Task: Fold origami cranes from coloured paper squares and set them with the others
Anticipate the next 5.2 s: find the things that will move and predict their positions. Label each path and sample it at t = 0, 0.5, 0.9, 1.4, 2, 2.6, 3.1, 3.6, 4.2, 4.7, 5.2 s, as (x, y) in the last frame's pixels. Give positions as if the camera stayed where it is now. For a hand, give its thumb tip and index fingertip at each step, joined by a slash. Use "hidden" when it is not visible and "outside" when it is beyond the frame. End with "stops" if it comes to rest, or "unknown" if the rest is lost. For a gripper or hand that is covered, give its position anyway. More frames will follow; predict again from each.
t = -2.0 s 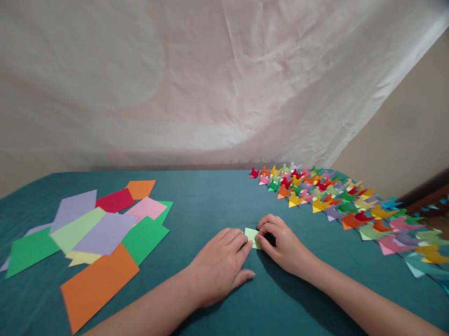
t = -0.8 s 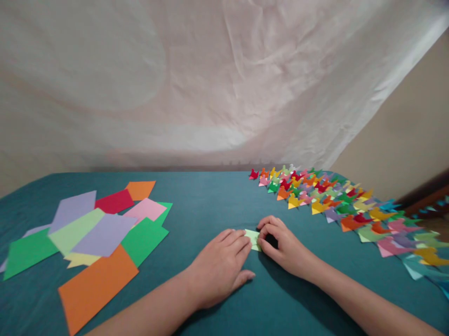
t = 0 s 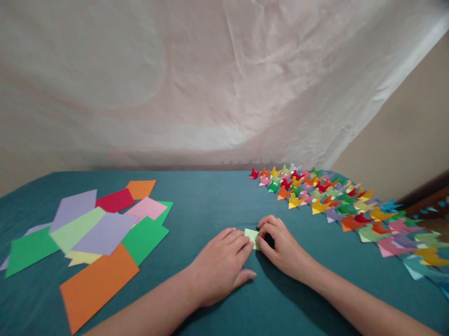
left hand: (257, 279)/(256, 248) (258, 277)/(257, 248) (258, 275)/(257, 249) (255, 275)/(257, 247) (254, 282)/(257, 251) (253, 277)/(254, 248) (240, 254)/(248, 250) (246, 264)/(255, 248) stops
right hand: (261, 238)/(260, 243) (263, 239)/(260, 236) (263, 239)/(259, 228) (268, 243)/(254, 243) (265, 248)/(251, 247) (265, 250)/(254, 247) (266, 249)/(255, 247) (268, 250)/(254, 246) (273, 249)/(258, 245) (273, 253)/(257, 242) (268, 250)/(257, 242)

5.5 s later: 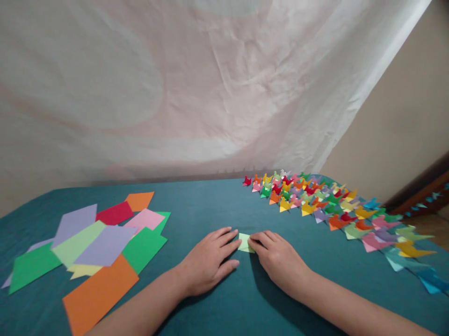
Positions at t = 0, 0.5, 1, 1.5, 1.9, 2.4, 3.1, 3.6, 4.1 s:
light green folded origami paper: (246, 243) (244, 243) (242, 247) (241, 249) stops
left hand: (237, 265)/(244, 244) (236, 264)/(243, 238) (233, 260)/(244, 238) (233, 259)/(244, 243) (231, 252)/(242, 253) (238, 255)/(238, 260) (238, 258)/(240, 261) (239, 255)/(240, 258) (238, 252)/(240, 256)
right hand: (257, 250)/(249, 246) (253, 252)/(248, 249) (253, 255)/(244, 253) (250, 258)/(245, 256) (245, 266)/(242, 259) (248, 258)/(241, 258) (249, 252)/(243, 255) stops

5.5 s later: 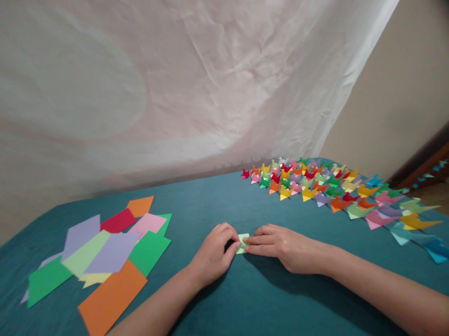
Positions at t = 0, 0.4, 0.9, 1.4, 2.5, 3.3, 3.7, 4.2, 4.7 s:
left hand: (239, 243)/(241, 248) (239, 242)/(240, 244) (253, 272)/(249, 247) (257, 280)/(249, 249) (256, 284)/(248, 249) (250, 287)/(248, 248) (236, 245)/(238, 242) (237, 238)/(237, 242) (237, 239)/(238, 242)
right hand: (270, 252)/(244, 252) (270, 253)/(244, 252) (268, 255)/(243, 251) (271, 256)/(243, 251) (275, 256)/(243, 249) (276, 259)/(243, 249) (277, 259)/(244, 249) (280, 261)/(246, 250) (276, 259)/(245, 251)

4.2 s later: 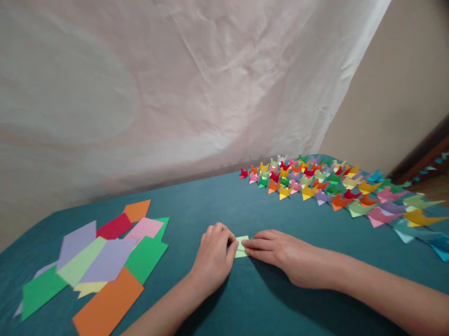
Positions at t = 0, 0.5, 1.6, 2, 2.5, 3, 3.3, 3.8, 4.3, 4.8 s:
left hand: (236, 241)/(235, 246) (235, 242)/(237, 246) (234, 243)/(237, 240) (240, 270)/(247, 256) stops
right hand: (280, 265)/(244, 254) (276, 263)/(244, 255) (272, 265)/(243, 256) (269, 265)/(242, 255) (270, 264)/(242, 255) (273, 265)/(245, 258) (275, 262)/(248, 263) (284, 252)/(246, 248) (271, 254)/(244, 256) (270, 257)/(247, 260)

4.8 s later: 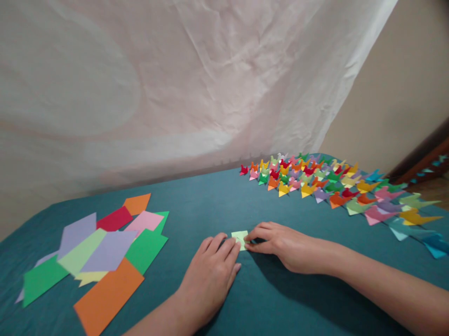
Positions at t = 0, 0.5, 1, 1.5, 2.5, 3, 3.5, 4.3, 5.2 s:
light green folded origami paper: (241, 241) (240, 241) (238, 241) (239, 241) (240, 241) (240, 240) (241, 235) stops
left hand: (239, 264)/(244, 247) (234, 258)/(239, 246) (234, 259)/(238, 246) (235, 258)/(237, 245) (238, 245)/(237, 230) (238, 245)/(236, 233) (246, 244)/(245, 238) (246, 241)/(246, 233) (239, 242)/(239, 246)
right hand: (268, 251)/(246, 253) (269, 252)/(242, 254) (264, 253)/(241, 253) (262, 254)/(242, 254) (257, 251)/(245, 257) (255, 244)/(244, 226) (249, 241)/(254, 246) (254, 236)/(253, 240) (250, 242)/(252, 248)

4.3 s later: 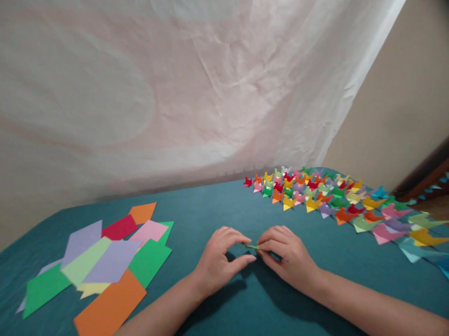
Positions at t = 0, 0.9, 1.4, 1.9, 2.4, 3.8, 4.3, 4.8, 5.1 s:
left hand: (253, 256)/(253, 248) (245, 256)/(245, 261) (249, 256)/(247, 260) (248, 254)/(246, 258) (248, 253)/(246, 258) (258, 290)/(258, 258) stops
right hand: (261, 251)/(259, 256) (256, 258)/(258, 263) (259, 254)/(261, 256) (260, 257)/(258, 258) (261, 259)/(260, 260) (259, 252)/(261, 257) (274, 256)/(256, 255) (282, 258)/(254, 261) (279, 258)/(260, 265)

